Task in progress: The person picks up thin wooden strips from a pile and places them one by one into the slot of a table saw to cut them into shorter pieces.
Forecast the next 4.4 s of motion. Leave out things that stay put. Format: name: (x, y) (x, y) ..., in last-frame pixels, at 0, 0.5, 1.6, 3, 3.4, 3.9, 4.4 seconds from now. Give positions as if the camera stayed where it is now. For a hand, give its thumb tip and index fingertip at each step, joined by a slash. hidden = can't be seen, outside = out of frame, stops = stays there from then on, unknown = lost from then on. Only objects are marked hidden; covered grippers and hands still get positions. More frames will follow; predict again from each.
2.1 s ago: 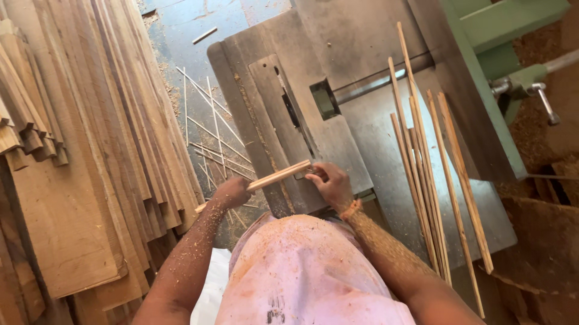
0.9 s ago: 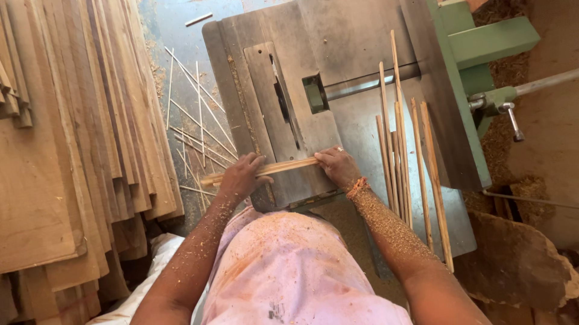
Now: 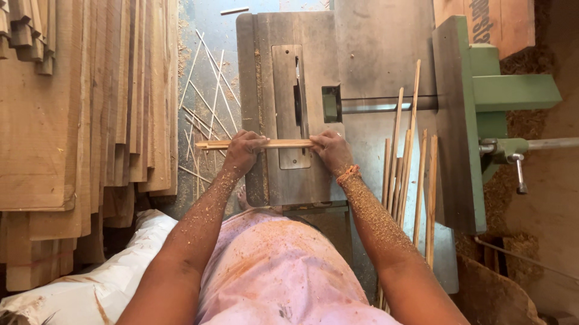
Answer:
bundle of thin wooden strips: (261, 144) (264, 139) (263, 120) (263, 151) (264, 151) (269, 150) (276, 148)
bunch of short wooden pieces: hidden hidden hidden (340, 169) (389, 35) (381, 30) (381, 30)
left hand: (264, 145)/(268, 142) (267, 140)/(272, 137) (266, 120)/(273, 117) (271, 158)/(283, 150) (273, 158)/(283, 150) (275, 158)/(288, 147) (284, 152)/(292, 146)
right hand: (310, 147)/(312, 138) (316, 139)/(315, 131) (313, 119)/(316, 117) (344, 171)/(346, 164) (387, 40)/(392, 39) (410, 52)/(414, 47) (318, 156)/(320, 141)

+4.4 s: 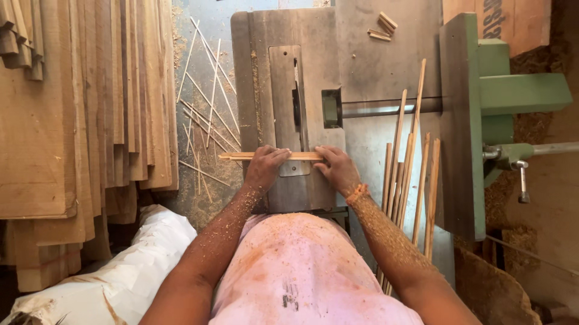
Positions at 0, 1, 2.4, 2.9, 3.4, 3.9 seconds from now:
bundle of thin wooden strips: (273, 156) (274, 152) (273, 150) (273, 149) (274, 144) (274, 137)
left hand: (281, 159)/(290, 154) (282, 156)/(293, 151) (281, 155)/(288, 146) (280, 155)/(289, 143) (280, 150)/(290, 138) (281, 142)/(290, 131)
right hand: (316, 164)/(318, 148) (313, 156)/(314, 140) (316, 154)/(316, 138) (317, 153)/(316, 142) (312, 149)/(312, 136) (313, 138)/(312, 131)

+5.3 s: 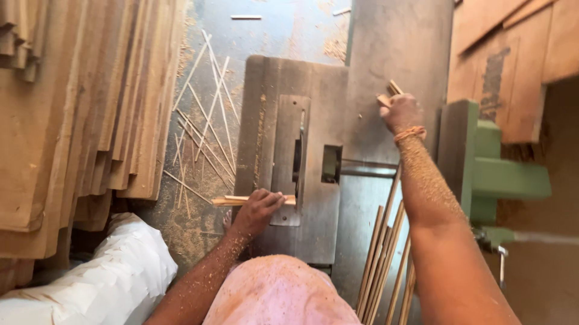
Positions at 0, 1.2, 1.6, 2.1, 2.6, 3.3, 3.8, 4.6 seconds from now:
bundle of thin wooden strips: (254, 200) (260, 207) (272, 213) (271, 212) (272, 212) (274, 210) (278, 202) (282, 191)
bunch of short wooden pieces: (385, 101) (406, 61) stops
left hand: (274, 206)/(284, 196) (278, 215)/(289, 204) (292, 221)/(302, 210) (292, 222)/(302, 211) (296, 223)/(302, 206) (272, 216)/(275, 209) (277, 209)/(281, 200) (279, 196)/(284, 189)
right hand: (383, 107)/(392, 105) (365, 155)/(361, 155) (309, 220)/(306, 213) (311, 214)/(310, 211) (304, 224)/(308, 208) (305, 220)/(307, 207) (306, 211)/(307, 199) (310, 198)/(311, 188)

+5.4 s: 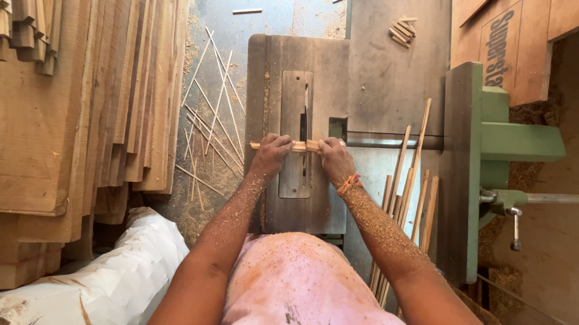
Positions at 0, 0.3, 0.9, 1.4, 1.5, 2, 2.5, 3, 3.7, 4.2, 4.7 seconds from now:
bundle of thin wooden strips: (278, 146) (276, 156) (277, 176) (280, 181) (285, 184) (292, 180) (303, 167) (303, 167) (303, 162) (303, 154) (286, 158)
bunch of short wooden pieces: (316, 145) (324, 143) (391, 55) stops
left hand: (290, 149)/(294, 144) (285, 160)/(292, 154) (287, 182)/(292, 173) (290, 186)/(295, 178) (293, 190)/(298, 182) (281, 190)/(281, 169) (289, 174)/(291, 166) (289, 172)/(291, 165) (289, 168)/(292, 160) (290, 158)/(292, 151) (286, 160)/(289, 157)
right hand: (318, 151)/(320, 143) (326, 149)/(331, 142) (404, 88)/(410, 82) (306, 193)/(309, 176) (304, 193)/(305, 180) (313, 186)/(314, 179) (319, 173)/(320, 166) (319, 172)/(319, 164) (318, 168)/(319, 161) (319, 159)/(319, 152) (321, 167)/(325, 163)

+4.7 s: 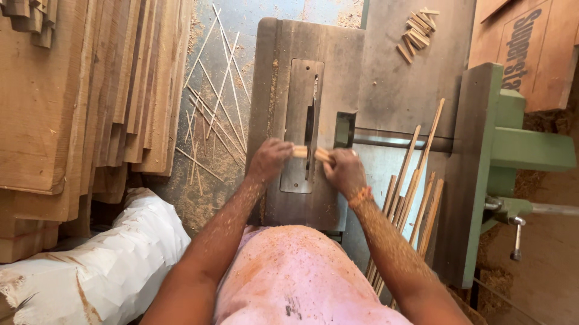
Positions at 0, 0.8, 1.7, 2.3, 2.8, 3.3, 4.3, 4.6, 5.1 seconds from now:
bundle of thin wooden strips: (290, 151) (294, 178) (305, 175) (311, 161) (311, 159) (311, 158) (311, 150) (312, 147) (300, 141)
bunch of short wooden pieces: (325, 156) (413, 41) (413, 41) (413, 41) hidden hidden hidden hidden hidden
left hand: (290, 152)/(293, 150) (293, 184)/(297, 178) (290, 181)/(291, 170) (301, 165)/(302, 160) (301, 162)/(301, 157) (301, 159)/(301, 155) (303, 152)/(301, 149) (302, 149)/(301, 146) (298, 144)/(298, 141)
right hand: (326, 162)/(330, 158) (376, 121)/(376, 118) (319, 180)/(319, 171) (321, 165)/(322, 158) (321, 163)/(321, 156) (322, 161)/(321, 153) (323, 155)/(322, 147) (323, 152)/(323, 144) (322, 148)/(323, 141)

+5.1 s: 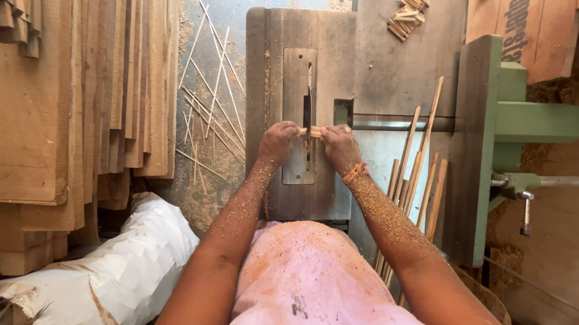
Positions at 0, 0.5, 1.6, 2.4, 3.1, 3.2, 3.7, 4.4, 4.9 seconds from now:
bundle of thin wooden strips: (299, 132) (251, 170) (229, 190) (285, 248) hidden hidden hidden hidden hidden
bunch of short wooden pieces: (318, 132) (338, 172) (412, 20) hidden hidden hidden hidden hidden hidden
long thin wooden strip: (426, 203) (426, 203) (426, 203) (426, 203) (426, 203) (426, 203) (421, 263) (414, 282) (407, 263)
bunch of long wooden strips: (405, 190) (405, 190) (405, 190) (405, 190) (400, 233) (399, 236) (390, 259) (390, 259) (390, 244)
left hand: (298, 134)/(297, 132) (252, 173)/(250, 167) (232, 192)/(229, 187) (280, 246)/(282, 244) (283, 261)/(286, 253) (287, 264)/(290, 256) (344, 285)/(344, 279) (378, 258)/(359, 261) (385, 264)/(372, 265)
right hand: (322, 137)/(323, 130) (338, 178)/(343, 169) (436, 165)/(440, 160) (373, 290)/(378, 288) (392, 282)/(400, 281) (396, 287)/(402, 285) (415, 321)/(422, 320) (405, 323)/(410, 323) (362, 323)/(378, 324)

